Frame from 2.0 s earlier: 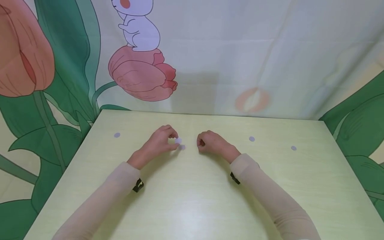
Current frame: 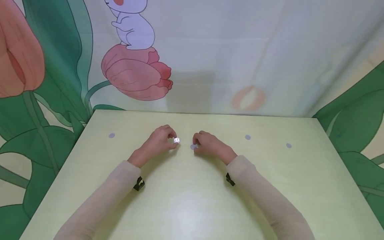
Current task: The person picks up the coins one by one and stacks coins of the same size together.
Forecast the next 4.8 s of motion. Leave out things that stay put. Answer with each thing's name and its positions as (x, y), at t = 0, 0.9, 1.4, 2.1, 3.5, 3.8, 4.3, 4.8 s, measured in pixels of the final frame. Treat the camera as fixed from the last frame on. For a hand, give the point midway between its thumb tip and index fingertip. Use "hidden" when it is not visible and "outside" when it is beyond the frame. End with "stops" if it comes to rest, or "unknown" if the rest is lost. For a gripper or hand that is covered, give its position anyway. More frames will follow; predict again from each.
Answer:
large silver coin: (176, 141) (185, 141) (191, 144) (192, 146) stops
left hand: (174, 139) (181, 140) (186, 142) (187, 144) stops
right hand: (191, 144) (191, 144) (191, 144) (192, 144) (193, 144) (193, 143) (210, 142) (221, 137)

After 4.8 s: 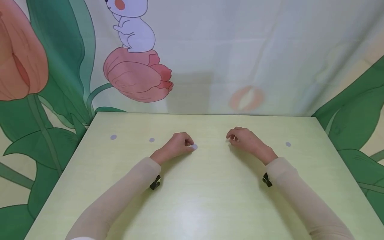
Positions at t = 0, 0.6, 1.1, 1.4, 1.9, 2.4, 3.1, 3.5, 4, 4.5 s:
medium silver coin: (248, 137) (248, 137) (248, 137) (248, 137) (247, 136) (247, 136) (244, 137) (244, 136) (241, 136) (236, 137)
right hand: (221, 137) (235, 132) (242, 132) (240, 132) (237, 135) (237, 134) (235, 136) (234, 135) (232, 135) (228, 135)

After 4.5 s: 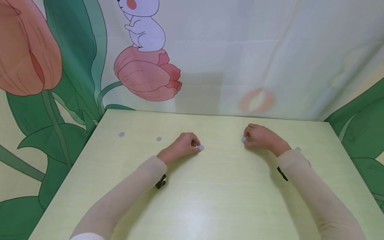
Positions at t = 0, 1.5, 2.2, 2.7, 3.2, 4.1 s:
medium silver coin: (244, 139) (231, 142) (226, 142) (221, 145) (218, 146) (214, 148)
right hand: (236, 137) (225, 139) (220, 140) (216, 142) (213, 143) (210, 145)

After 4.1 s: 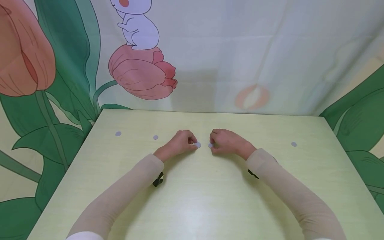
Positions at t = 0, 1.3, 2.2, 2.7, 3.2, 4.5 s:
left hand: (192, 143) (193, 143) (192, 143) (193, 143) (193, 143) (139, 138)

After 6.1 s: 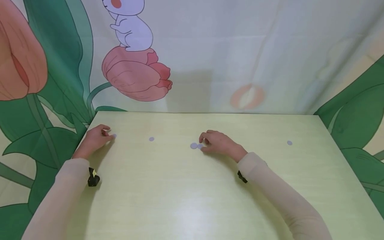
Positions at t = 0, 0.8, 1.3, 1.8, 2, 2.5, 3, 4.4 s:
medium silver coin: (200, 146) (210, 147) stops
medium silver coin: (113, 137) (113, 136) (113, 136) (113, 136) (113, 136) (113, 135) (113, 136) (129, 135)
left hand: (117, 132) (118, 132) (118, 133) (120, 133) (120, 133) (119, 134) (119, 134) (133, 134)
right hand: (196, 144) (205, 145) stops

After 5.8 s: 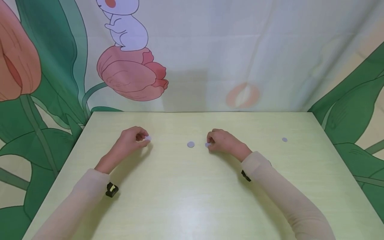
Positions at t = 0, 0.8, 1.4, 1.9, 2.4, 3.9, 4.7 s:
medium silver coin: (148, 138) (156, 138) (159, 138) (164, 137) (168, 136) (195, 136) (204, 139)
left hand: (149, 137) (157, 138) (160, 137) (163, 137) (168, 136) (191, 136) (199, 138)

